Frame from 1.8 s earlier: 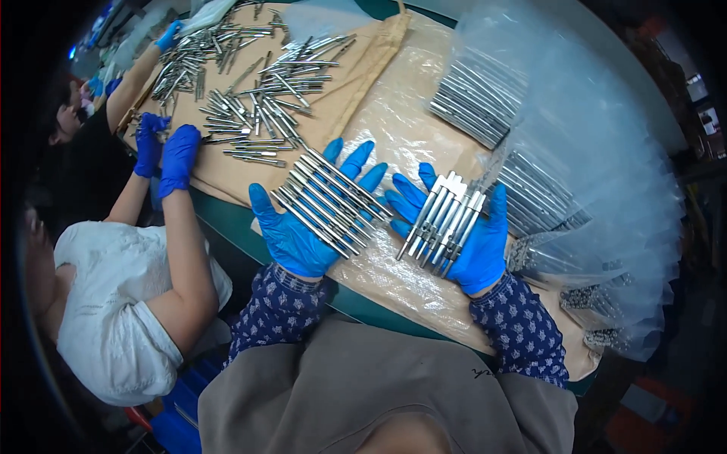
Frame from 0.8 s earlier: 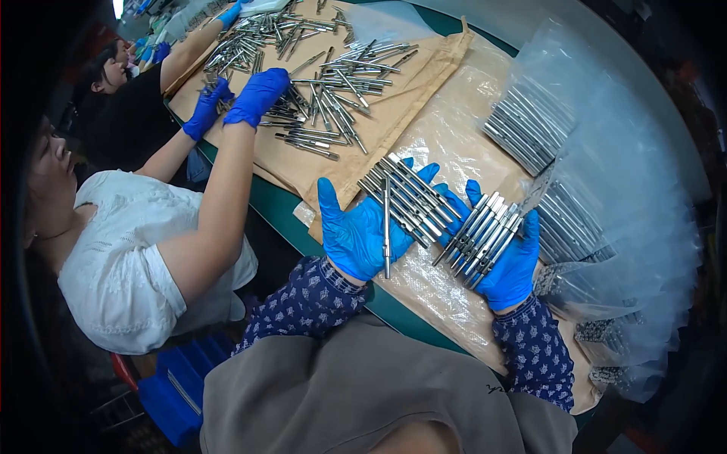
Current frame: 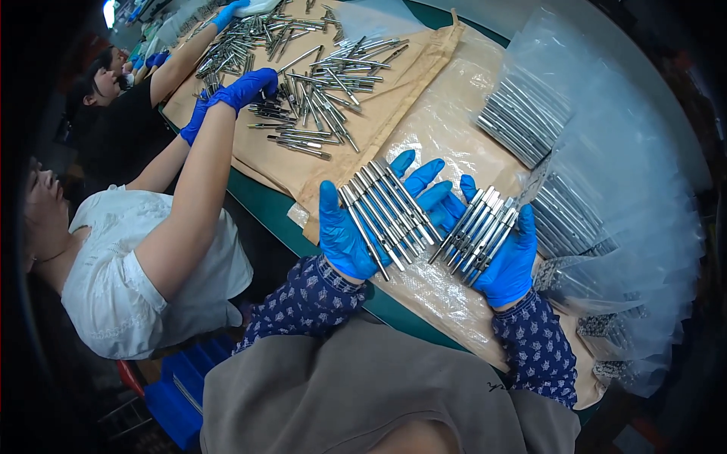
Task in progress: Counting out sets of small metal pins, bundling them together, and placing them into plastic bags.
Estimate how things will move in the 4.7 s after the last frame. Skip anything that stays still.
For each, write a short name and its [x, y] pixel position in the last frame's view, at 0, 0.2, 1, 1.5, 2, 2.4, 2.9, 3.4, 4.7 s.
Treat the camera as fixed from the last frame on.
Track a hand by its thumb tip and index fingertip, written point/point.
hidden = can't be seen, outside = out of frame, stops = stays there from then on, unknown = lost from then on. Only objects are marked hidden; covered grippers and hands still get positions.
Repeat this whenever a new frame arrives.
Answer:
bunch of metal pins: [477, 235] [476, 235] [479, 232] [478, 247] [493, 269] [472, 254] [483, 253] [510, 227] [466, 231]
bunch of metal pins: [389, 218] [396, 212] [394, 207] [384, 203] [373, 199] [377, 201] [382, 203] [401, 216] [466, 231]
right hand: [530, 202]/[463, 183] [530, 202]/[464, 181] [528, 200]/[472, 179] [536, 208]/[458, 185] [555, 232]/[468, 200] [547, 228]/[463, 200] [491, 240]/[463, 206] [491, 222]/[481, 212] [438, 237]/[444, 208]

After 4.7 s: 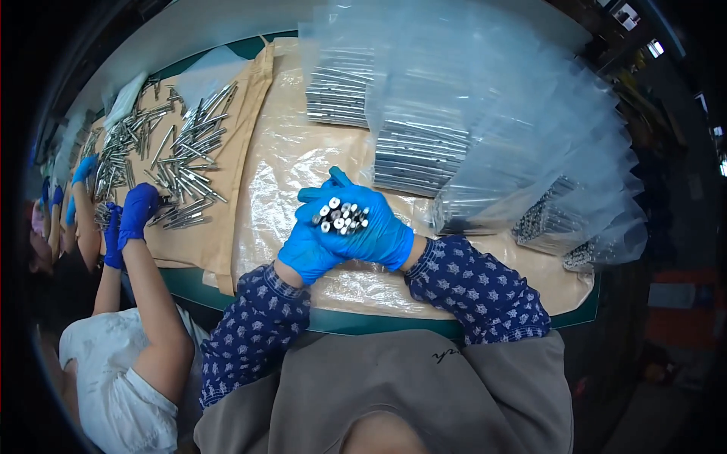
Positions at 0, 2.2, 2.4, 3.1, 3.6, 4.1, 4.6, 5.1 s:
bunch of metal pins: [342, 218] [353, 213] [351, 208] [349, 214] [342, 209] [633, 157] [494, 144] hidden
bunch of metal pins: [342, 218] [353, 213] [351, 208] [349, 214] [342, 209] [633, 157] [494, 144] hidden
clear plastic bag of pins: [474, 202] [474, 202] [474, 202] [474, 202] [474, 202] [474, 202] [482, 210] [486, 209]
left hand: [347, 242]/[345, 200] [390, 245]/[394, 177] [385, 220]/[371, 174] [382, 227]/[376, 198] [375, 222]/[369, 183] [470, 185]/[500, 158] [464, 175]/[470, 174] [471, 175]/[475, 169]
right hand: [312, 239]/[303, 213] [340, 251]/[323, 217] [336, 237]/[328, 207] [338, 244]/[330, 197] [329, 246]/[319, 209] [554, 196]/[557, 165] [487, 177]/[485, 171] [523, 177]/[513, 156]

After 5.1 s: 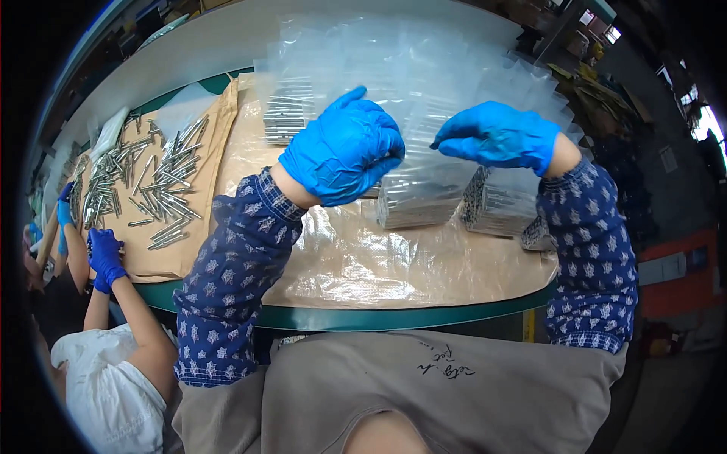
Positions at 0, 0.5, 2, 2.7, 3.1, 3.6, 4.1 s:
clear plastic bag of pins: [421, 196] [423, 199] [513, 226] [517, 236] [517, 236] hidden hidden
left hand: [393, 162]/[396, 157] [386, 193]/[385, 191] [507, 225]/[504, 220] [512, 207]/[533, 176] [389, 268]/[407, 244] [305, 211]/[312, 202] [305, 220]/[309, 216]
right hand: [449, 161]/[441, 146] [480, 193]/[483, 178] [561, 221]/[574, 223] [572, 229]/[574, 220] [447, 198]/[423, 177] [219, 170]/[217, 163] [207, 154]/[207, 153]

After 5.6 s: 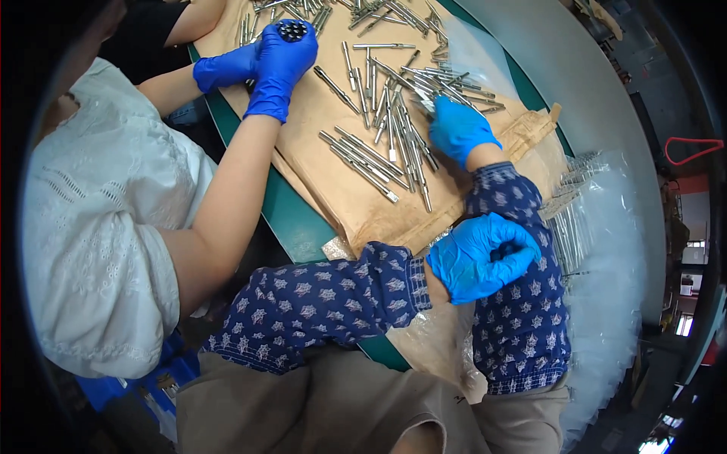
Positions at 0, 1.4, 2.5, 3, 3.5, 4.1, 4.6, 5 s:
bundle of metal pins: [425, 100] [524, 260] [520, 262] [508, 244] [471, 185] [470, 191] [490, 212] [476, 184]
left hand: [523, 255]/[529, 240] [544, 284]/[543, 306] [540, 292]/[538, 319] [534, 263]/[536, 302] [473, 154]/[495, 157] [487, 166]/[493, 163] [525, 248]/[529, 229] [498, 159]/[506, 154]
right hand: [435, 117]/[439, 112] [440, 130]/[448, 131] [407, 155]/[407, 154] [392, 175]/[397, 165] [485, 172]/[486, 157] [512, 173]/[495, 155] [380, 167]/[386, 160] [508, 163]/[499, 168]

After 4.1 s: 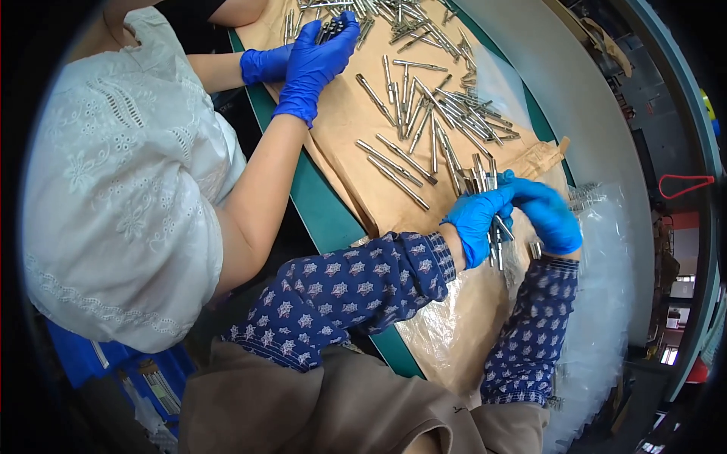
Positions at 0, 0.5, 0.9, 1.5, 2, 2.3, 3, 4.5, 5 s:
bundle of metal pins: [488, 207] [510, 223] [496, 201] [522, 258] [524, 258] [519, 249] [519, 258] [498, 296] [497, 281]
left hand: [506, 187]/[510, 185] [537, 254]/[540, 240] [519, 181]/[525, 178] [548, 264]/[542, 287] [548, 272]/[544, 274] [544, 264]/[542, 265] [545, 281]/[538, 282] [524, 277]/[530, 294] [500, 310]/[507, 298]
right hand: [527, 194]/[513, 178] [410, 176]/[415, 170] [525, 186]/[516, 189] [414, 182]/[420, 170] [490, 156]/[489, 152] [447, 175]/[466, 169] [417, 155]/[432, 154] [529, 287]/[532, 281] [530, 290]/[552, 262]

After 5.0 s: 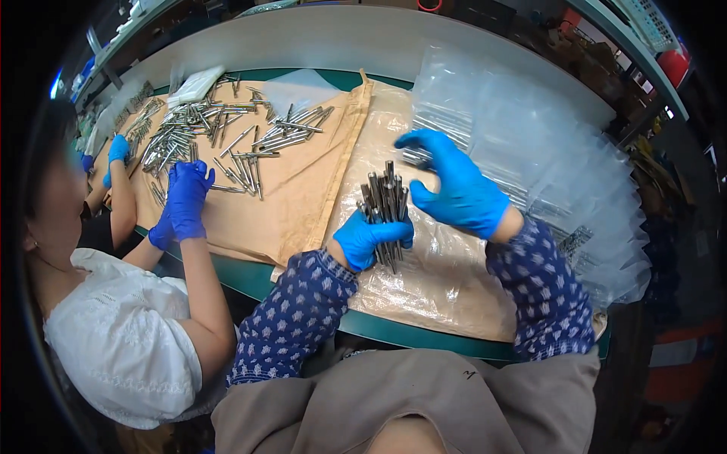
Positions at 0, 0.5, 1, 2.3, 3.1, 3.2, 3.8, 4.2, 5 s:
bundle of metal pins: [386, 213] [422, 233] [433, 231] [448, 238] hidden hidden hidden hidden [456, 241]
left hand: [412, 230]/[413, 216] [424, 256]/[434, 231] [446, 252]/[444, 192] [465, 235]/[480, 223] [473, 240]/[489, 226] [472, 242]/[490, 230] [483, 248]/[504, 232] [483, 251]/[505, 233] [475, 249]/[486, 231]
right hand: [409, 194]/[402, 158] [397, 256]/[386, 231] [412, 237]/[413, 211] [426, 245]/[423, 225] [427, 240]/[421, 221] [429, 244]/[422, 222] [429, 253]/[427, 235] [437, 264]/[433, 236] [426, 252]/[426, 225]

